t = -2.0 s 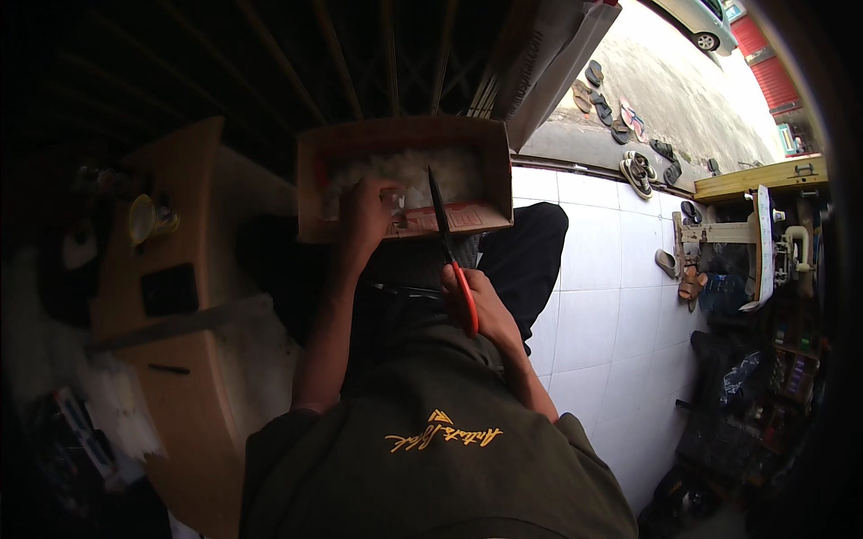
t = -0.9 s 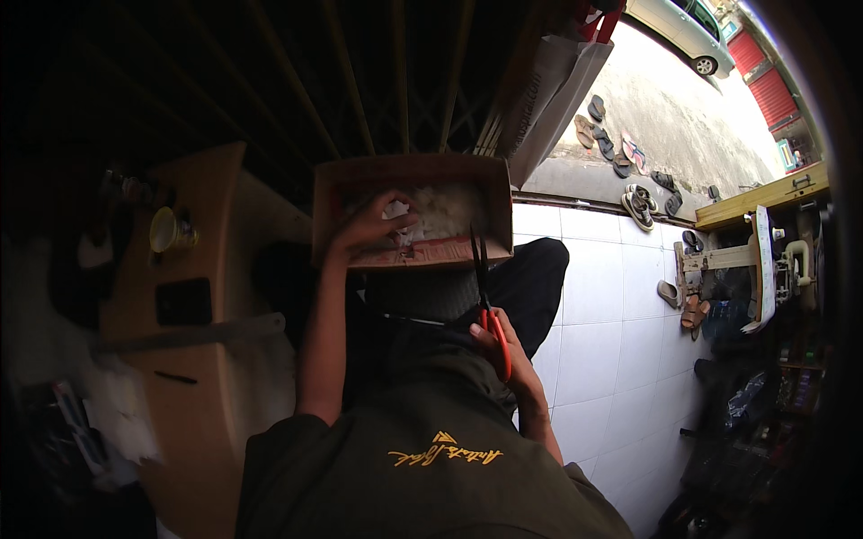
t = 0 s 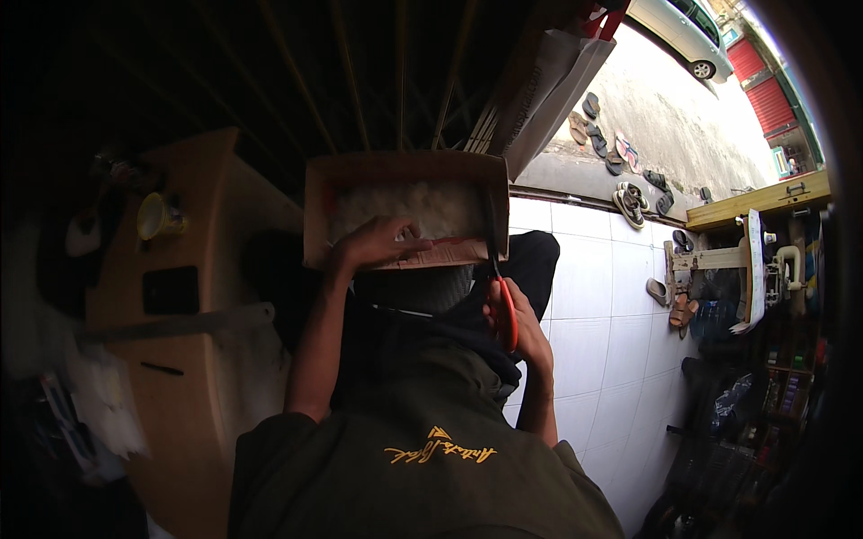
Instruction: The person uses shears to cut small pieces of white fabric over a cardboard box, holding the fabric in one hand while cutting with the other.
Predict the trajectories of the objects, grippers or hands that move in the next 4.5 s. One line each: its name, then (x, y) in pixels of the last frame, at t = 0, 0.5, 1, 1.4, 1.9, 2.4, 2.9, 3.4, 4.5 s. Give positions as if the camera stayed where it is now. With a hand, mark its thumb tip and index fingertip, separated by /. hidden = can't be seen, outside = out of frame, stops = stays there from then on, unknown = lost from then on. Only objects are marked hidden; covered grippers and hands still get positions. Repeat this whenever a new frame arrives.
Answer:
orange-handled shears: (498, 272) (492, 289) (484, 308) (481, 310) (481, 311) (447, 318) (446, 314) (452, 317) (451, 309)
cardboard box of fabric scraps: (407, 209) (404, 232) (400, 240) stops
white fabric pieces: (405, 234) (386, 234) (364, 234) (364, 251) (368, 249) (404, 244) (405, 254) (405, 246) (409, 237)
left hand: (425, 251)/(417, 241) (406, 296)/(426, 282) (381, 242)/(382, 228) (378, 260)/(377, 251) (380, 262)/(380, 246) (412, 252)/(411, 236) (418, 261)/(415, 247) (407, 244)/(407, 229) (414, 244)/(415, 227)
right hand: (492, 283)/(487, 297) (488, 306)/(484, 320) (475, 324)/(473, 331) (471, 327)/(471, 333) (470, 328)/(472, 334) (429, 349)/(452, 339) (433, 337)/(453, 341) (441, 341)/(452, 344) (442, 329)/(430, 330)

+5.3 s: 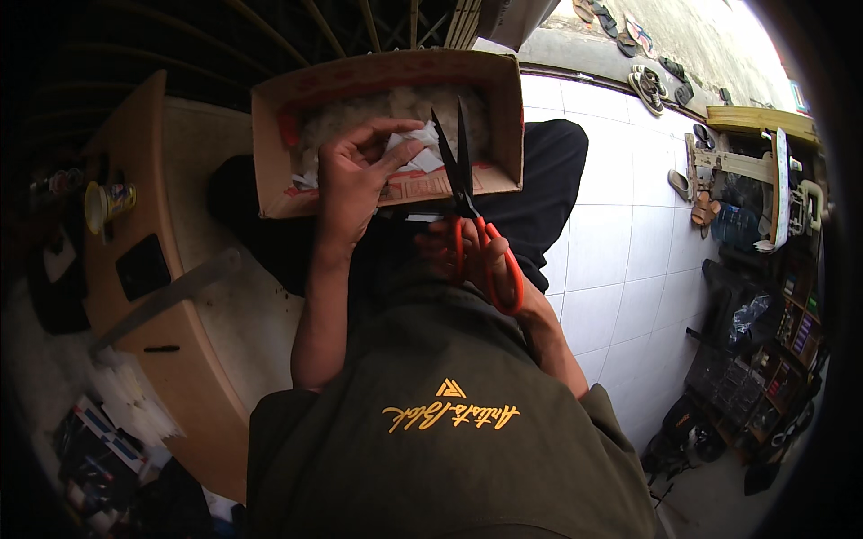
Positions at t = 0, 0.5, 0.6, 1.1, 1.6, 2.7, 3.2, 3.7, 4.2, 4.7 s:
white fabric pieces: (415, 143) (424, 145) (415, 134) (432, 149) (429, 154) (422, 143) (426, 159) (418, 150) (420, 155) (421, 158)
left hand: (419, 145)/(417, 119) (424, 139)/(418, 125) (414, 129)/(409, 116) (441, 152)/(436, 134) (441, 153)/(439, 135) (428, 145)/(425, 127) (429, 157)/(431, 144) (422, 150)/(420, 133) (425, 155)/(424, 142) (422, 158)/(422, 134)
right hand: (496, 239)/(439, 225) (459, 246)/(444, 217) (459, 246)/(444, 217) (452, 242)/(440, 230) (455, 235)/(440, 227) (445, 249)/(448, 226) (444, 238)/(454, 247) (450, 241)/(447, 243) (441, 239)/(448, 234) (448, 235)/(456, 257)

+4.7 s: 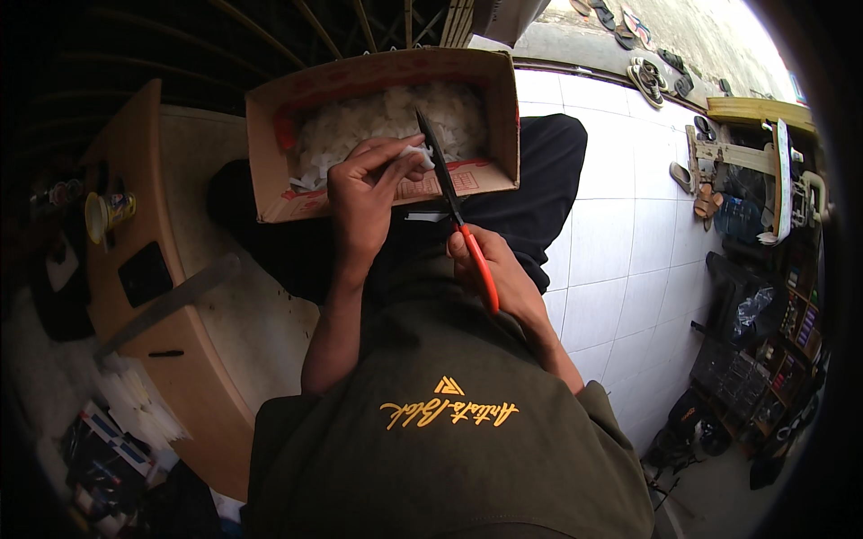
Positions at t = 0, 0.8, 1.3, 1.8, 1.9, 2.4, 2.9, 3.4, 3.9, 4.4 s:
white fabric pieces: (417, 158) (425, 164) (427, 167) (422, 155) (421, 155) (420, 159) (417, 154) (418, 162) (379, 142) hidden
left hand: (418, 158)/(417, 134) (430, 165)/(428, 147) (434, 167)/(432, 155) (426, 150)/(427, 141) (424, 150)/(424, 138) (421, 157)/(422, 143) (421, 154)/(420, 144) (420, 161)/(418, 151) (384, 143)/(381, 135) (397, 105)/(392, 103)
right hand: (446, 234)/(455, 256) (449, 234)/(445, 249) (440, 246)/(442, 240) (433, 251)/(447, 226) (431, 252)/(449, 224) (433, 240)/(455, 235) (432, 249)/(460, 230) (435, 239)/(467, 251) (445, 232)/(454, 256) (445, 232)/(440, 241)

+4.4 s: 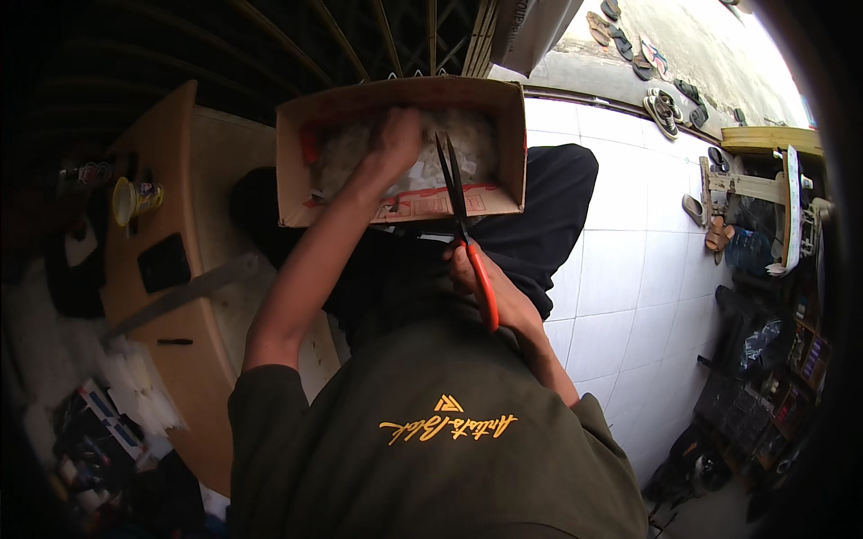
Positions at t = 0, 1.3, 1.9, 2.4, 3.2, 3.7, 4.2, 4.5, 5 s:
white fabric pieces: hidden (419, 162) (422, 154) (419, 143) (423, 158) (428, 160) (436, 165) (435, 169) (441, 178)
left hand: (417, 128)/(413, 126) (420, 178)/(425, 168) (413, 165)/(419, 157) (412, 151)/(415, 135) (419, 160)/(420, 148) (438, 168)/(430, 145) (440, 176)/(432, 153) (439, 175)/(435, 156) (438, 181)/(440, 174)
right hand: (453, 251)/(449, 260) (440, 253)/(476, 261) (436, 256)/(479, 255) (439, 255)/(476, 262) (440, 253)/(469, 262) (440, 264)/(450, 251) (431, 268)/(458, 249) (432, 265)/(457, 257) (435, 257)/(466, 279)

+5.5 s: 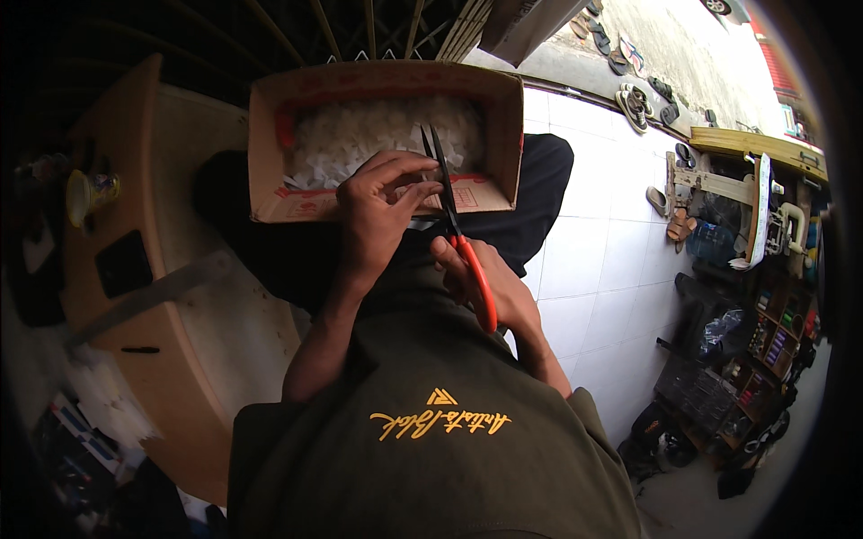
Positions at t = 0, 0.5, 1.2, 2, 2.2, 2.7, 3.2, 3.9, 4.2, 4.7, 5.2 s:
white fabric pieces: (430, 177) (434, 168) (427, 155) (422, 152) (422, 165) (419, 166) (418, 160) (427, 166) (425, 157) (418, 162) (419, 173)
left hand: (433, 178)/(435, 162) (425, 173)/(427, 161) (426, 165)/(421, 152) (419, 163)/(415, 144) (419, 170)/(420, 153) (415, 165)/(419, 157) (415, 164)/(416, 153) (427, 176)/(426, 155) (421, 163)/(421, 151) (418, 161)/(417, 149) (418, 171)/(423, 165)
right hand: (433, 239)/(459, 280) (438, 236)/(466, 277) (425, 261)/(440, 243) (417, 269)/(451, 247) (420, 263)/(452, 251) (431, 255)/(442, 253) (431, 242)/(458, 261) (428, 246)/(458, 266) (421, 265)/(450, 245) (413, 280)/(458, 240) (415, 270)/(455, 239)

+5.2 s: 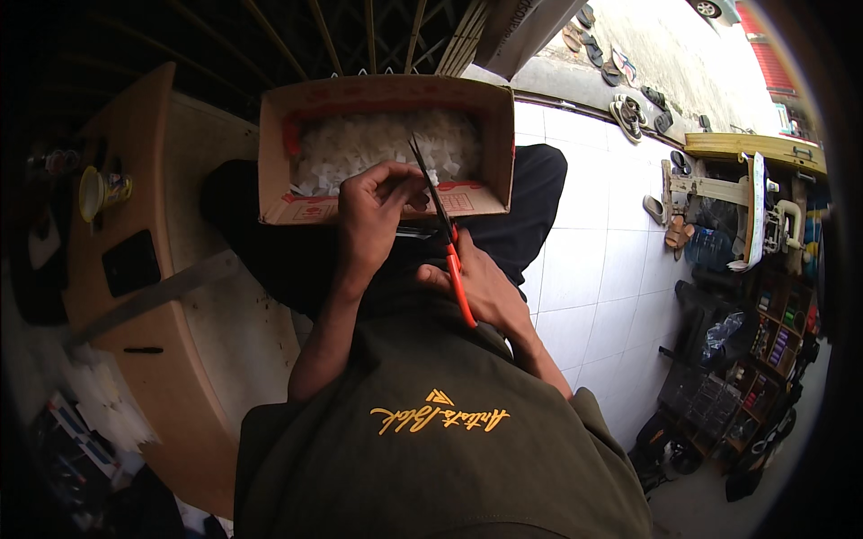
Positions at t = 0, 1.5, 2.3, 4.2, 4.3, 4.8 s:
left hand: (418, 179)/(422, 173) (451, 286)/(446, 286) (472, 292)/(459, 281) (484, 279)/(464, 269) (486, 284)/(461, 271) (482, 321)/(460, 322)
right hand: (415, 273)/(453, 245) (437, 266)/(432, 265) (466, 265)/(452, 248) (452, 261)/(440, 257) (448, 259)/(436, 258) (448, 260)/(438, 264)

